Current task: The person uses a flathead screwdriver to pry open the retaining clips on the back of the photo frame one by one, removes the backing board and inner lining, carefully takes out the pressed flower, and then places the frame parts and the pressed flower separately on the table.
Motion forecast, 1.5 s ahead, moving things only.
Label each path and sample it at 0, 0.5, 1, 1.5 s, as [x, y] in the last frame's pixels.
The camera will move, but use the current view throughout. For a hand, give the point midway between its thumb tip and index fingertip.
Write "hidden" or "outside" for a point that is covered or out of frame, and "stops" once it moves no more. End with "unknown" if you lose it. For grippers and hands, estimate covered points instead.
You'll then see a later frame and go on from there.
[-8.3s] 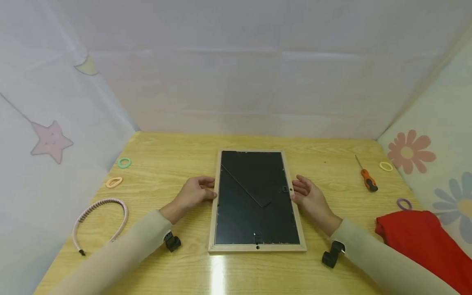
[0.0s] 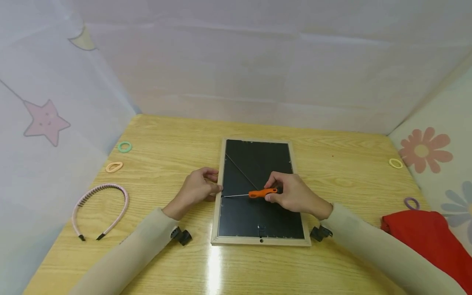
orange and black screwdriver: [257, 194] [256, 195] [247, 183] [231, 179]
right hand: [259, 195] [257, 195] [245, 181] [224, 172]

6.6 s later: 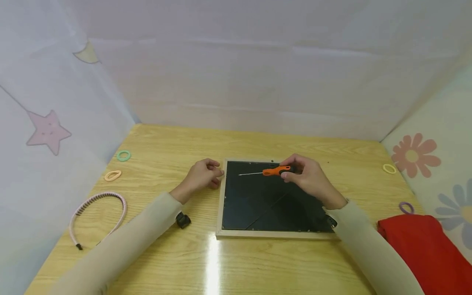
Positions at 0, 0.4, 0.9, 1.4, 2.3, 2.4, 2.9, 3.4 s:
orange and black screwdriver: [271, 172] [257, 175] [258, 178] [259, 182] [257, 176] [255, 174] [245, 167] [229, 164]
right hand: [274, 172] [260, 174] [261, 177] [261, 183] [257, 175] [256, 172] [242, 163] [219, 159]

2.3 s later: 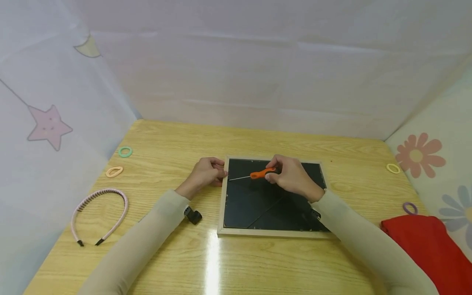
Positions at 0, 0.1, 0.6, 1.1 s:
orange and black screwdriver: [259, 175] [257, 172] [247, 165] [232, 162]
right hand: [260, 174] [258, 171] [244, 161] [221, 157]

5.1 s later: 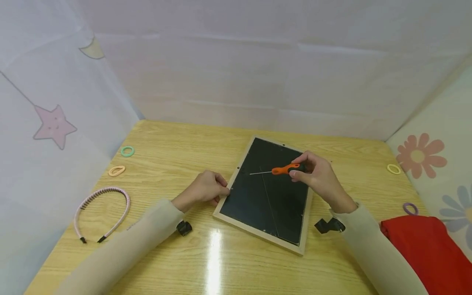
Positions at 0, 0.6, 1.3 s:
wooden photo frame: [268, 188] [281, 195] [278, 194]
orange and black screwdriver: [281, 170] [275, 187] [272, 191]
left hand: [222, 191] [234, 200] [236, 170]
right hand: [285, 169] [278, 184] [277, 190]

